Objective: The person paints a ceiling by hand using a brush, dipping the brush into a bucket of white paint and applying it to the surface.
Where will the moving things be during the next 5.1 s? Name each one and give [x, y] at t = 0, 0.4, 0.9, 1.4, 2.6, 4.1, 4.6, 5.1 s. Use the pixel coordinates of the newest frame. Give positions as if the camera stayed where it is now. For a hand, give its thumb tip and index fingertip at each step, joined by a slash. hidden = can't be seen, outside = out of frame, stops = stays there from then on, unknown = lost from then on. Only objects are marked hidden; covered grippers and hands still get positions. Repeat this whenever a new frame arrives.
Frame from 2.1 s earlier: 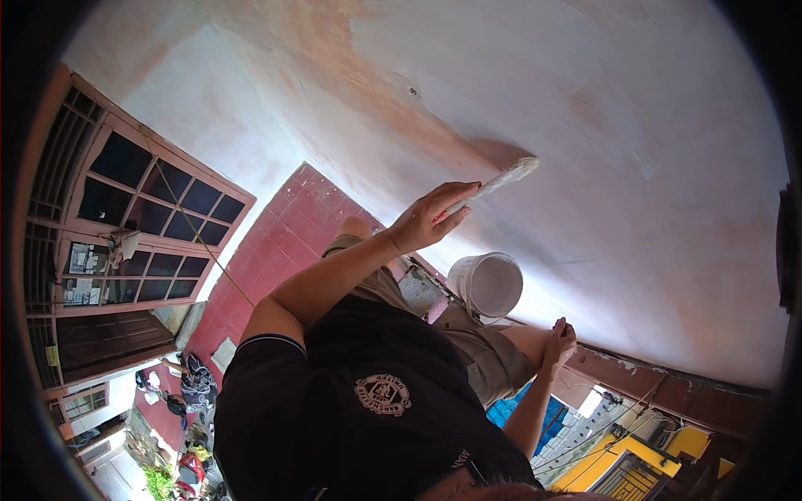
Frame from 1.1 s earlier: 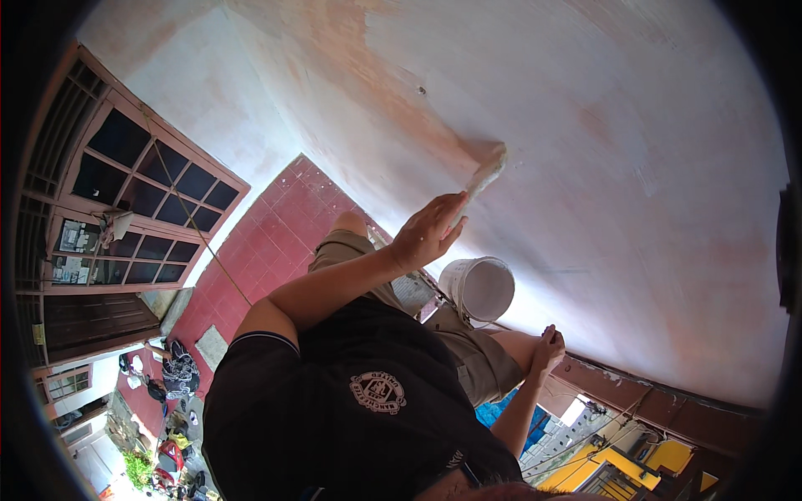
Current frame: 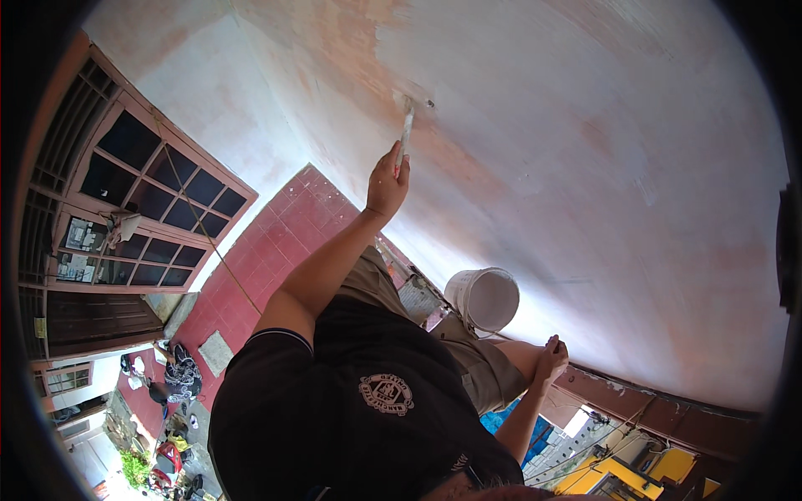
white flat paintbrush: [406, 129] [500, 240] [390, 132] [433, 146] [518, 191] [417, 124] [369, 90] [372, 96]
left hand: [408, 156]/[399, 141] [472, 264]/[485, 244] [372, 153]/[371, 138] [429, 182]/[422, 160] [504, 244]/[506, 207] [394, 143]/[392, 123] [345, 97]/[349, 92] [371, 113]/[362, 102]

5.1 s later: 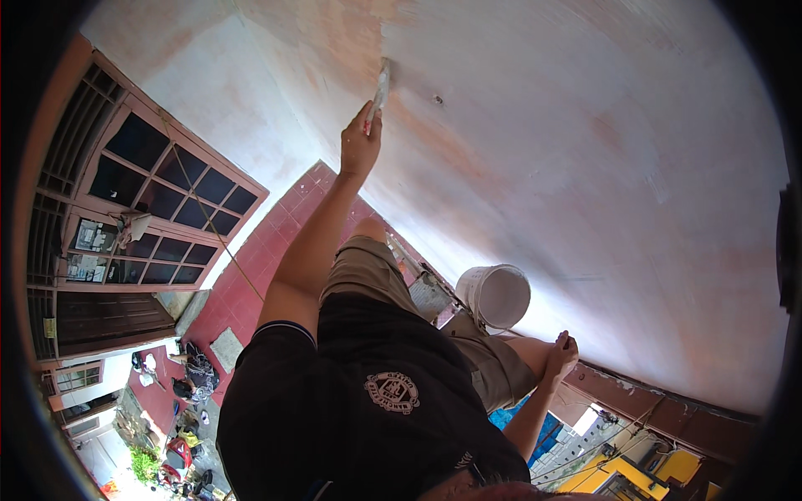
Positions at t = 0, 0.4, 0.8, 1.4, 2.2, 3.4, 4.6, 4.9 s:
white flat paintbrush: [380, 93] [451, 150] [495, 211] [378, 125] [507, 287] [479, 293] [495, 293] [498, 297]
left hand: [379, 110]/[370, 99] [438, 183]/[434, 161] [468, 230]/[474, 211] [371, 144]/[365, 134] [502, 277]/[502, 277] [494, 282]/[486, 279] [483, 282]/[486, 281] [475, 287]/[485, 286]

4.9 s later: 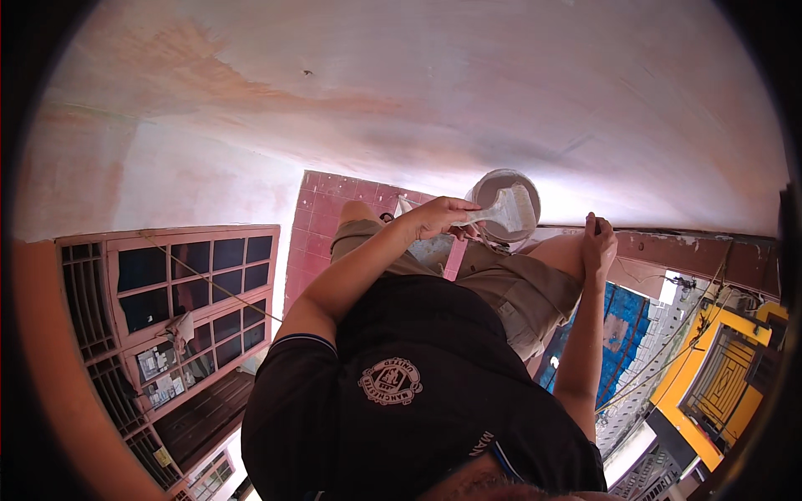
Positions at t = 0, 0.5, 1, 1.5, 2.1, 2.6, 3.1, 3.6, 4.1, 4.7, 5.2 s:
white flat paintbrush: [500, 210] [442, 161] [349, 119] [285, 120] [450, 139] [349, 123] [324, 118] [476, 146] [426, 121] [300, 116] [488, 158]
left hand: [469, 214]/[482, 206] [419, 176]/[422, 165] [336, 142]/[332, 133] [291, 135]/[287, 132] [444, 173]/[436, 155] [335, 144]/[332, 133] [339, 132]/[330, 131] [469, 186]/[458, 161] [398, 145]/[400, 127] [309, 132]/[305, 130] [460, 182]/[463, 160]

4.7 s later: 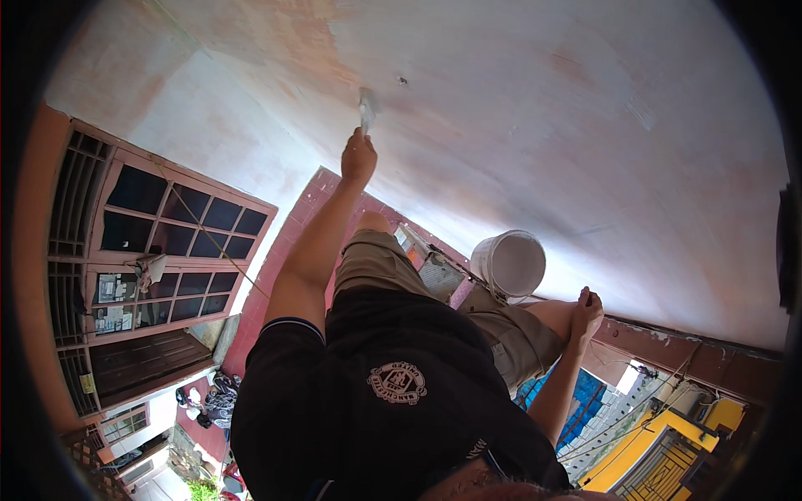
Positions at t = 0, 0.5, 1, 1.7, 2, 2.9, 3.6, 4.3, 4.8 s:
white flat paintbrush: [365, 115] [519, 217] [345, 129] [433, 133] [499, 190] [384, 119] [610, 160] [439, 22] [683, 178]
left hand: [367, 133]/[363, 130] [488, 229]/[497, 211] [338, 148]/[334, 138] [436, 172]/[423, 155] [470, 208]/[467, 190] [386, 140]/[377, 142] [575, 168]/[568, 153] [429, 61]/[418, 45] [634, 212]/[640, 190]

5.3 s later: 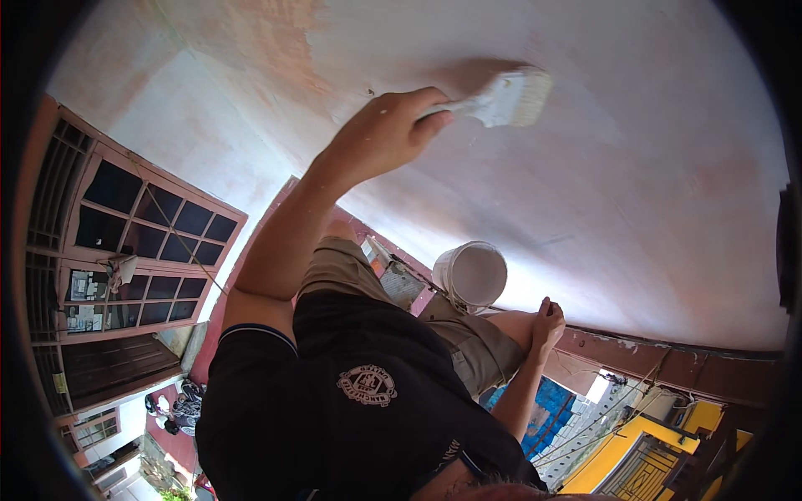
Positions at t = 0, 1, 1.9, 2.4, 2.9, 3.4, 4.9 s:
white flat paintbrush: [491, 103] [453, 196] [378, 169] [510, 260] [427, 185] [403, 203] [464, 278]
left hand: [448, 115]/[443, 103] [437, 232]/[433, 218] [383, 194]/[375, 194] [488, 282]/[482, 271] [397, 198]/[392, 192] [381, 221]/[376, 214] [463, 270]/[459, 270]

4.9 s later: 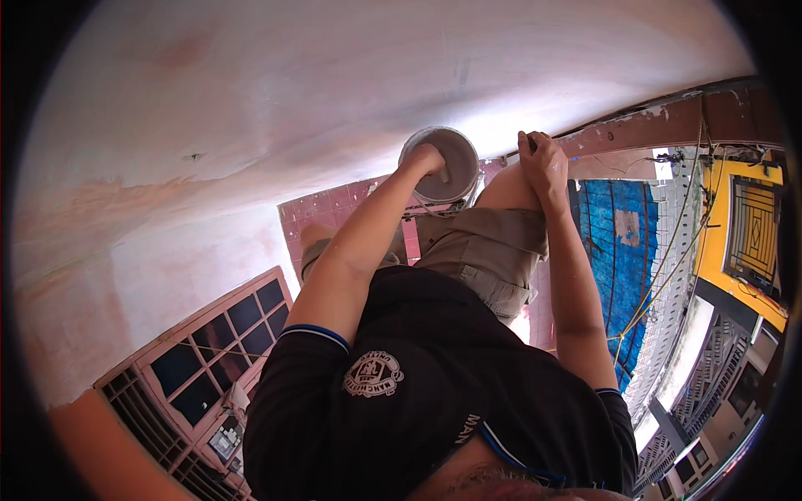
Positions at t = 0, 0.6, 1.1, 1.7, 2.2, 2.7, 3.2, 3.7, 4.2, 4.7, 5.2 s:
white flat paintbrush: [441, 172] [448, 160] [408, 176] [104, 181] [47, 215] [36, 201] hidden [45, 235] hidden hidden hidden
left hand: [432, 167]/[430, 169] [445, 165]/[434, 164] [383, 185]/[387, 178] [105, 223]/[108, 208] [49, 246]/[50, 238] [58, 203]/[62, 204] [62, 146]/[63, 132] [48, 256]/[53, 256] unknown

